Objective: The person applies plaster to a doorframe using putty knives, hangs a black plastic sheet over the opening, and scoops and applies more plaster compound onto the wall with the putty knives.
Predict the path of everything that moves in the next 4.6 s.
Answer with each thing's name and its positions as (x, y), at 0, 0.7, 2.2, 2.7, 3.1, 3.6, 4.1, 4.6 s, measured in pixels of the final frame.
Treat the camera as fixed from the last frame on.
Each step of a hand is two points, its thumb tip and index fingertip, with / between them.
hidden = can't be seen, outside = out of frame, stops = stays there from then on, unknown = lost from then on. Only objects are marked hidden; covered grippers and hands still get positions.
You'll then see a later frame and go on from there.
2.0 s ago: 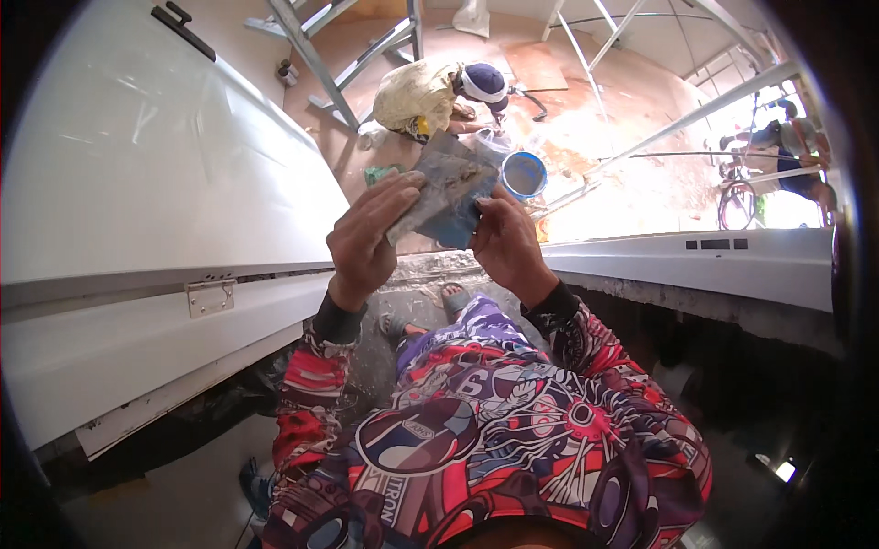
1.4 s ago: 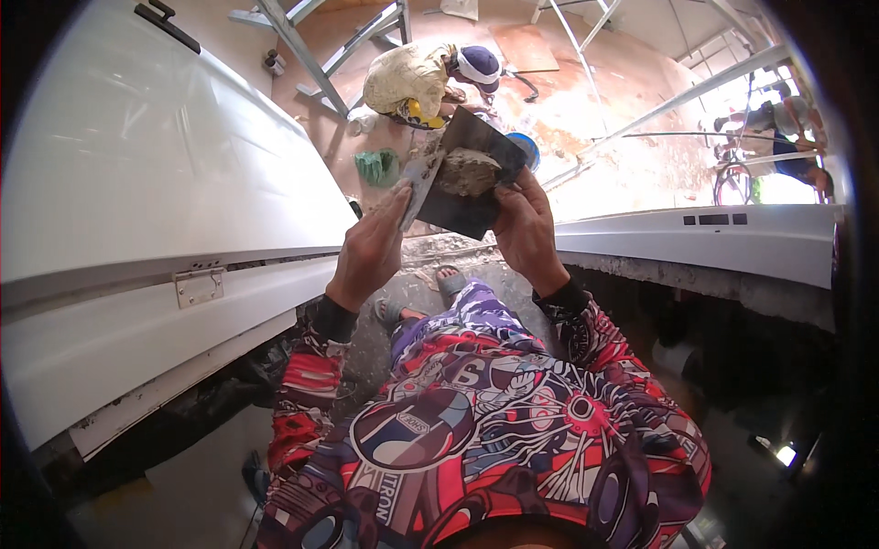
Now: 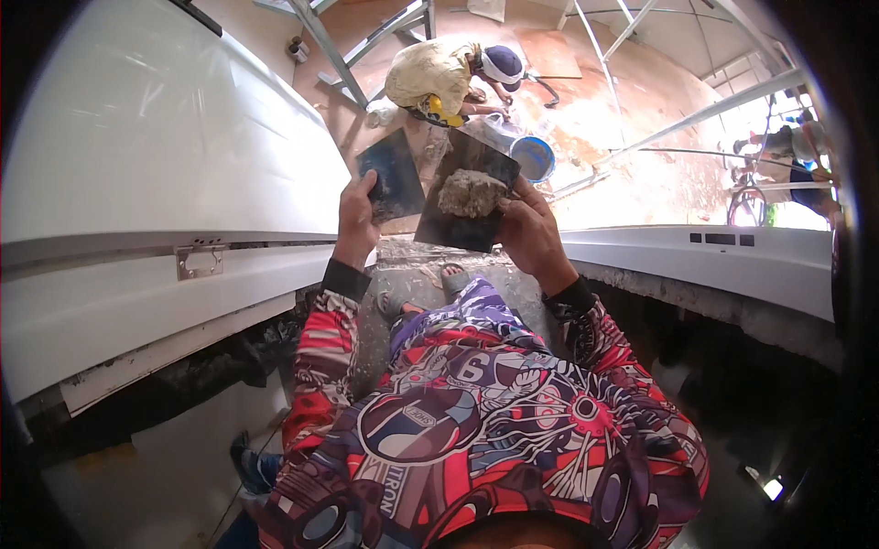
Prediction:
flat metal putty knife: (391, 174) (366, 239) (311, 307) hidden hidden hidden hidden hidden
flat metal putty knife with plaster lump: (468, 194) (429, 200) (366, 245) (300, 239) (298, 224) (298, 226) (308, 220) (298, 227)
left hand: (375, 172)/(382, 166) (330, 264)/(353, 240) (293, 344)/(289, 332) unknown
right hand: (504, 201)/(491, 165) (460, 188)/(431, 166) (389, 246)/(353, 220) (346, 237)/(297, 201) (343, 222)/(298, 186) (342, 223)/(299, 192) (351, 217)/(308, 193) (339, 223)/(298, 195)

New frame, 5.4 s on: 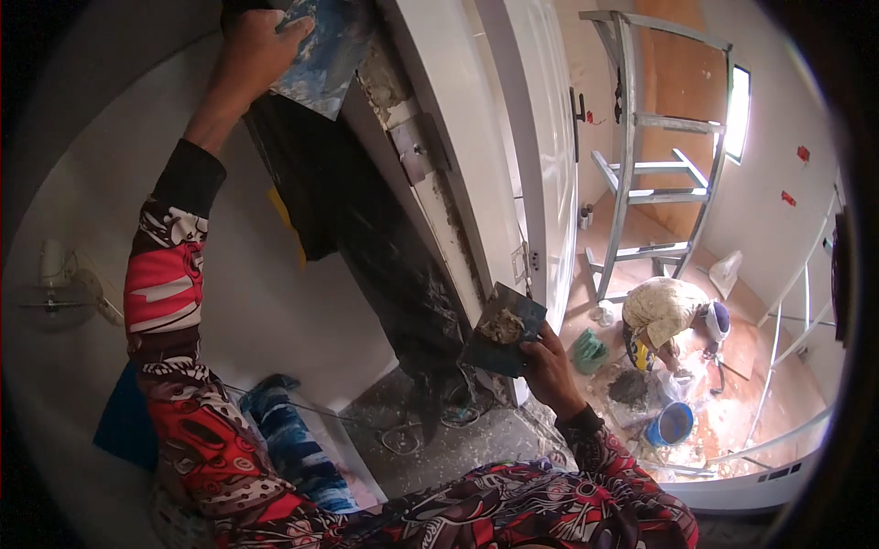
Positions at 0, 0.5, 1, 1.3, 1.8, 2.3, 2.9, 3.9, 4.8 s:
flat metal putty knife: (324, 58) (301, 46) (290, 29) (313, 62) (391, 249) (444, 367) (459, 351) (412, 352) (377, 326)
flat metal putty knife with plaster lump: (503, 329) (497, 334) (503, 330) (499, 335) (514, 351) (557, 382) (546, 372) (487, 359) (471, 349)
left hand: (302, 26)/(283, 44) (306, 1)/(289, 6) outside/(265, 0) (299, 26)/(296, 40) unknown
right hand: (525, 347)/(519, 316) (524, 350)/(518, 317) (524, 345)/(517, 314) (520, 351)/(514, 320) (529, 365)/(524, 339) (569, 398)/(569, 375) (568, 387)/(567, 361) (509, 371)/(498, 345) (495, 371)/(490, 340)

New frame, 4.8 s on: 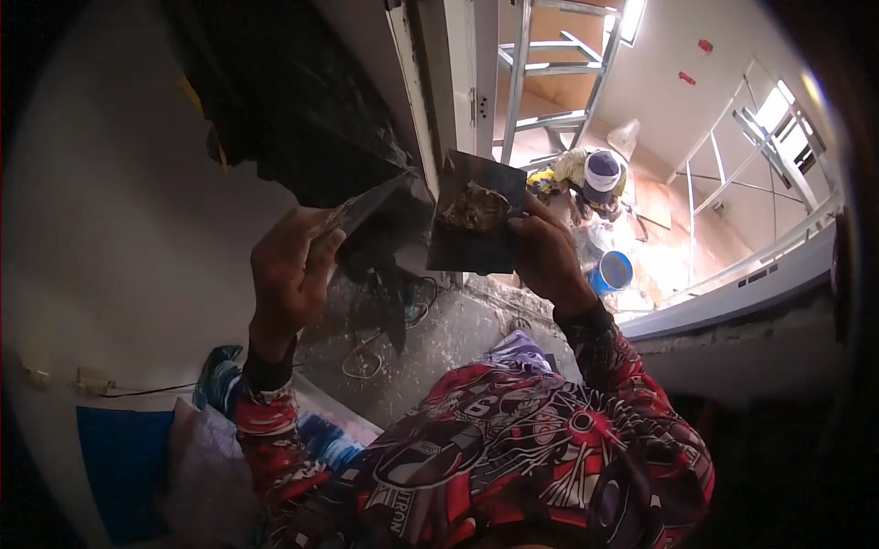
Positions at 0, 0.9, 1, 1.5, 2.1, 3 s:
flat metal putty knife: (364, 209) (445, 218) (450, 216) (495, 185) (495, 133) hidden
flat metal putty knife with plaster lump: (477, 213) (497, 191) (499, 190) (526, 169) (517, 145) (477, 35)
left hand: (343, 238)/(335, 227) (435, 244)/(424, 243) (440, 242)/(430, 240) (472, 207)/(483, 182) (464, 163)/(487, 137) unknown
right hand: (514, 230)/(495, 198) (519, 216)/(509, 186) (521, 213)/(511, 184) (546, 187)/(530, 163) (541, 162)/(521, 139) (529, 49)/(497, 24)

